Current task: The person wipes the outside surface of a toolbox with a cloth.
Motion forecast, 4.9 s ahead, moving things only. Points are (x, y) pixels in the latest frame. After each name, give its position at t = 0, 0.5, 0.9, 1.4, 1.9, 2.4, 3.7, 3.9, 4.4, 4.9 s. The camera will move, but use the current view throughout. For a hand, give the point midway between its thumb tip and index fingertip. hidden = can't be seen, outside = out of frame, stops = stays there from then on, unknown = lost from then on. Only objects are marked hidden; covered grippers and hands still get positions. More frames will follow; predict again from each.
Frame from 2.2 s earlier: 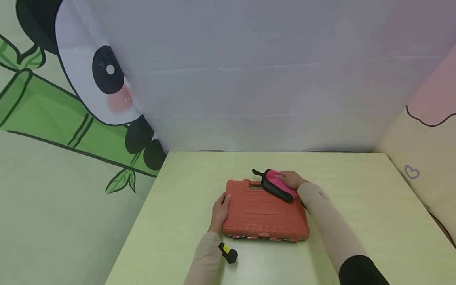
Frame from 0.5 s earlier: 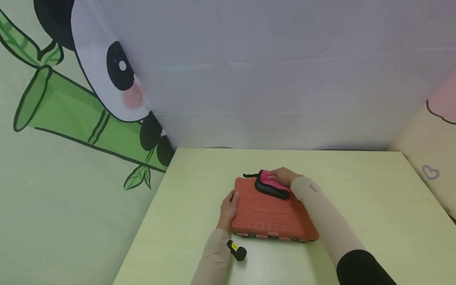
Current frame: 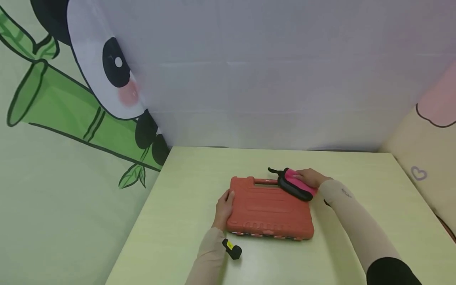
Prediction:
pink cloth with black trim: (296, 184) (300, 188) (304, 202) (304, 218) (295, 216) (273, 216) (289, 215) (297, 214) (300, 214) (283, 207)
right hand: (285, 175) (288, 179) (290, 196) (289, 219) (281, 221) (258, 220) (275, 218) (283, 218) (290, 215) (266, 207)

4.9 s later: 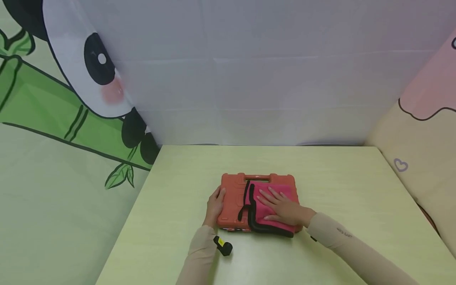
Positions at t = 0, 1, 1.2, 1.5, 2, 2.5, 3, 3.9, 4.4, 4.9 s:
pink cloth with black trim: (271, 208) (249, 204) (249, 204) (249, 204) (249, 204) (249, 204) (248, 203) (229, 192) (227, 191) (226, 199)
left hand: (217, 185) (218, 185) (217, 185) (218, 185) (215, 185) (246, 175) (258, 187) (239, 178) (225, 176) (223, 183)
right hand: (254, 208) (254, 175) (278, 171) (281, 181) (280, 185) (281, 186) (281, 187) (276, 187) (277, 187) (280, 189)

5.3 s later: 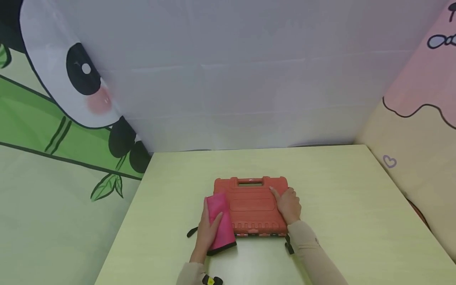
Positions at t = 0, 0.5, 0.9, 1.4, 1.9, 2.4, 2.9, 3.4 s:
pink cloth with black trim: (219, 223) (222, 229) (219, 215) (218, 191) (218, 197) (216, 215) (212, 233) hidden
left hand: (208, 204) (208, 212) (211, 198) (213, 181) (211, 185) (207, 200) (202, 213) unknown

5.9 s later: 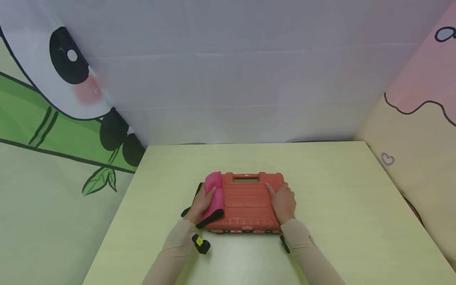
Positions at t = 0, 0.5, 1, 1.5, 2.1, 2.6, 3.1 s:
pink cloth with black trim: (212, 199) (214, 183) (213, 190) (211, 209) (211, 213) (214, 190) hidden
left hand: (206, 185) (209, 171) (207, 178) (201, 194) (202, 196) (206, 179) unknown

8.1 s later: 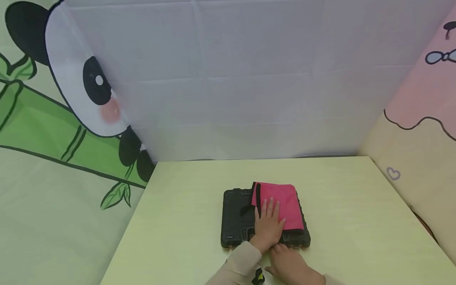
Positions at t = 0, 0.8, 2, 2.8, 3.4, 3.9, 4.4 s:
pink cloth with black trim: hidden (276, 202) hidden (276, 199) (295, 197) (282, 206) (257, 213)

